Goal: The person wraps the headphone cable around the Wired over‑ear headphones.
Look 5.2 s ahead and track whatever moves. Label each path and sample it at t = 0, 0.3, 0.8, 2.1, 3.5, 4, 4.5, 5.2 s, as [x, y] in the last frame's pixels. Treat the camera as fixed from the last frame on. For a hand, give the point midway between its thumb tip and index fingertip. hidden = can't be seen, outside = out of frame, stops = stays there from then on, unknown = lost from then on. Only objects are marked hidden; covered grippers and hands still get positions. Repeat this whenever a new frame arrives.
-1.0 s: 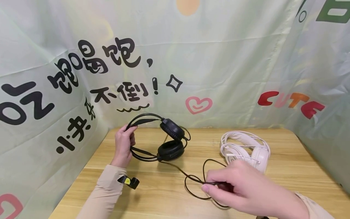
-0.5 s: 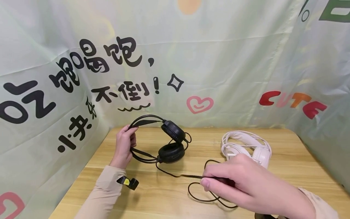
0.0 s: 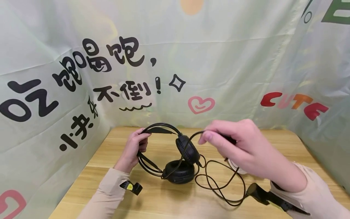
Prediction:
black wired over-ear headphones: [171, 155] [174, 162] [177, 168] [179, 172] [185, 137] [185, 128] [182, 123] [177, 119]
left hand: [151, 136] [155, 140] [158, 143] [159, 143] [154, 125] [153, 122] [151, 121] [148, 120]
right hand: [208, 141] [212, 118] [218, 105] [218, 107] unknown

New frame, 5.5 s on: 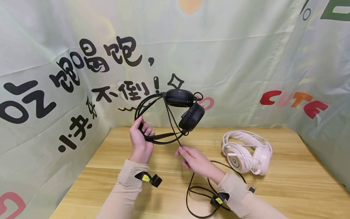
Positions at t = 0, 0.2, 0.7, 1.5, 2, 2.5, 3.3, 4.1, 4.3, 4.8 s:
black wired over-ear headphones: [171, 116] [168, 115] [161, 114] [159, 121] [160, 125] [165, 134] [176, 146] [179, 156] [179, 159] [181, 165]
left hand: [144, 119] [142, 119] [136, 119] [134, 123] [134, 125] [142, 127] [156, 129] [161, 134] [162, 135] [165, 137]
right hand: [180, 154] [178, 158] [180, 172] [192, 182] [200, 185] [206, 183] [210, 168] [209, 143] [210, 138] [209, 130]

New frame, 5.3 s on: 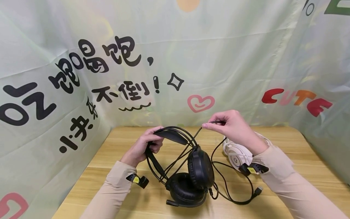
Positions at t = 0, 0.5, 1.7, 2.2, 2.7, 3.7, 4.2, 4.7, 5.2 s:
black wired over-ear headphones: [182, 167] [185, 166] [193, 149] [192, 139] [190, 131] [184, 122] [181, 122] [178, 124] [176, 125]
left hand: [164, 138] [165, 135] [163, 129] [159, 126] [157, 123] [155, 120] [152, 120] [150, 121] [148, 121]
right hand: [208, 128] [205, 128] [215, 149] [192, 140] [185, 151] [180, 169] [186, 182] [195, 193] [207, 207]

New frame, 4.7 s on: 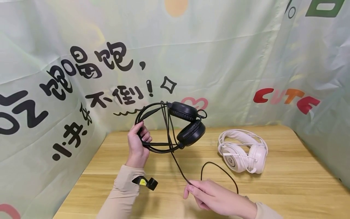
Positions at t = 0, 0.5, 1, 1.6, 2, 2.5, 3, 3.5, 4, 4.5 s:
black wired over-ear headphones: [172, 127] [169, 127] [168, 129] [169, 133] [173, 139] [174, 148] [175, 156] [179, 164] [182, 170] [183, 172]
left hand: [144, 125] [142, 124] [142, 125] [144, 127] [148, 129] [151, 132] [155, 136] [162, 140] [165, 142] [163, 143]
right hand: [190, 195] [202, 207] [214, 206] [225, 192] [230, 180] [229, 167] [214, 152] [210, 132] [210, 124] [207, 122]

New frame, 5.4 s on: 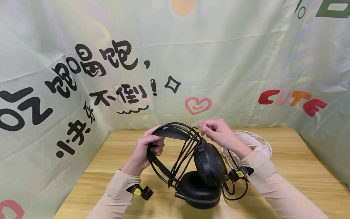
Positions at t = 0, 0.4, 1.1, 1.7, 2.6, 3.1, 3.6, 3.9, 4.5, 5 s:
black wired over-ear headphones: [189, 167] [190, 158] [187, 139] [182, 127] [173, 119] [166, 118] [166, 121] [166, 121] [168, 127] [176, 132]
left hand: [165, 137] [161, 134] [154, 125] [149, 120] [144, 120] [140, 120] [141, 120] [141, 122] [145, 124] [152, 124]
right hand: [205, 132] [202, 137] [197, 143] [194, 156] [186, 166] [191, 178] [196, 183] [201, 184] [212, 181] [223, 162]

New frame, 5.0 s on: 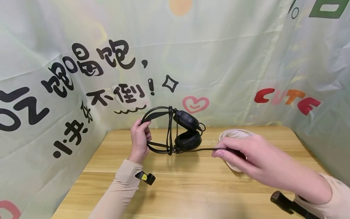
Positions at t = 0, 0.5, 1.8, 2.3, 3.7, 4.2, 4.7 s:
black wired over-ear headphones: [173, 131] [181, 139] [193, 175] [195, 176] [198, 178] stops
left hand: [150, 124] [161, 126] [173, 144] [174, 145] stops
right hand: [220, 158] [218, 139] [212, 125] [208, 131] [199, 144] [204, 151] [203, 150]

